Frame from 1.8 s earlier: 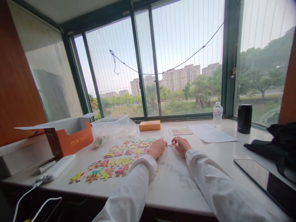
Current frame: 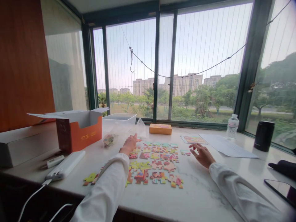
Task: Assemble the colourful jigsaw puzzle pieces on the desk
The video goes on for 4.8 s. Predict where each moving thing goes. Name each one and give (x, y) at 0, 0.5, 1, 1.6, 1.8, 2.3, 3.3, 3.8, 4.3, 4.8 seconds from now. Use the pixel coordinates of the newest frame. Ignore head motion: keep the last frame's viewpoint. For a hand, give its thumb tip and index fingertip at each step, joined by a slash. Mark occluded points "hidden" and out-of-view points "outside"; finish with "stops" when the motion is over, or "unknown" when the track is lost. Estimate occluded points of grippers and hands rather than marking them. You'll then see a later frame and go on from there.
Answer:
red and pink jigsaw piece: (138, 140) (157, 131) (196, 145) (194, 152) stops
left hand: (136, 144)/(136, 135) (152, 131)/(155, 124) (192, 147)/(196, 140) (185, 152)/(189, 155) (185, 153)/(189, 155) (184, 153)/(189, 155) (147, 140)/(149, 137) (145, 145)/(147, 140) unknown
right hand: (191, 150)/(189, 149) (193, 144)/(192, 145) unknown

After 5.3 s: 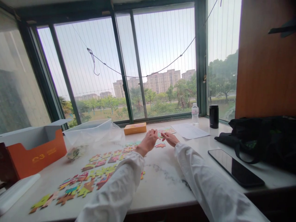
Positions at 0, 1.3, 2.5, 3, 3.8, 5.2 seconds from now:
mint green jigsaw piece with red edge: (159, 134) (166, 143) (164, 144) (167, 145) stops
right hand: (161, 134)/(161, 138) (167, 141)/(169, 141) (166, 143)/(166, 141) (164, 140)/(165, 139) (153, 146)/(154, 146) (168, 139)/(169, 140)

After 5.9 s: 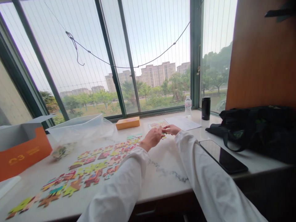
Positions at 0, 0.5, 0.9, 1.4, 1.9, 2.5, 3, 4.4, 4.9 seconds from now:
light green jigsaw piece: (163, 130) (169, 135) stops
left hand: (165, 136)/(163, 128) (156, 141)/(163, 139) (156, 141)/(163, 139) (156, 142)/(163, 140) (157, 142)/(163, 140) (155, 140)/(160, 139) (155, 141)/(160, 140) (129, 134)/(132, 131) (129, 140)/(130, 136)
right hand: (160, 130)/(162, 132) (168, 133)/(170, 133) (168, 134)/(170, 133) (167, 135)/(169, 134) (175, 131)/(175, 131) (172, 131)/(172, 131) (171, 132)/(170, 131) (154, 134)/(154, 135) (146, 141)/(147, 142)

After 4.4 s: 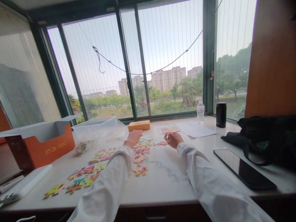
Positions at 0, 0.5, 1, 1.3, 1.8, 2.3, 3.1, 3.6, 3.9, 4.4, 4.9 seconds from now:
mint green jigsaw piece: hidden (142, 140) (142, 140) (141, 139) (143, 134) (162, 141) (183, 141) (180, 141) stops
left hand: (141, 135)/(143, 133) (140, 141)/(141, 138) (139, 142)/(141, 138) (139, 141)/(140, 138) (143, 137)/(146, 133) (161, 140)/(161, 135) (160, 148)/(162, 150) (160, 148)/(162, 150) (160, 148)/(161, 150) (157, 148)/(162, 148) unknown
right hand: (165, 137)/(165, 138) (157, 144)/(158, 144) (159, 143)/(160, 144) (159, 142)/(160, 144) (162, 140)/(161, 141) (162, 137)/(163, 136) (187, 138)/(189, 138) (186, 139)/(188, 138) (186, 139)/(188, 138) (185, 138)/(186, 137) (162, 143)/(162, 142)

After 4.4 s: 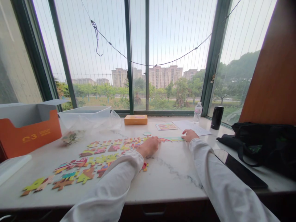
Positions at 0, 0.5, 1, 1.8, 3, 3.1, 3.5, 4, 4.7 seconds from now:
pale teal jigsaw piece: (147, 135) hidden hidden hidden (158, 134) stops
right hand: (182, 137)/(183, 135) (161, 139)/(161, 138) (160, 141)/(160, 140) (159, 141)/(160, 140) (160, 138)/(160, 131) (160, 139)/(159, 132) (161, 140)/(160, 134) stops

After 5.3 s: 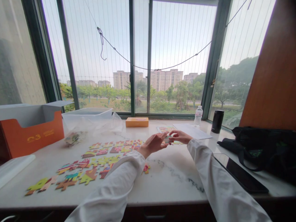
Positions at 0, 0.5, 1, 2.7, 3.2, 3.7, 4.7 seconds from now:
pale teal jigsaw piece: (167, 139) (191, 140) (192, 141) (192, 143) stops
yellow-green patterned jigsaw piece: hidden hidden hidden hidden hidden (145, 142) (159, 141)
left hand: (168, 145)/(170, 133) (167, 147)/(165, 147) (164, 146)/(164, 147) (163, 146)/(163, 146) (153, 141)/(153, 140) (141, 143)/(147, 139) (160, 145)/(160, 137)
right hand: (169, 139)/(169, 137) (193, 141)/(192, 139) (194, 140)/(194, 141) (190, 140)/(191, 138) (188, 138)/(188, 136) (165, 142)/(164, 141) (161, 143)/(161, 138)

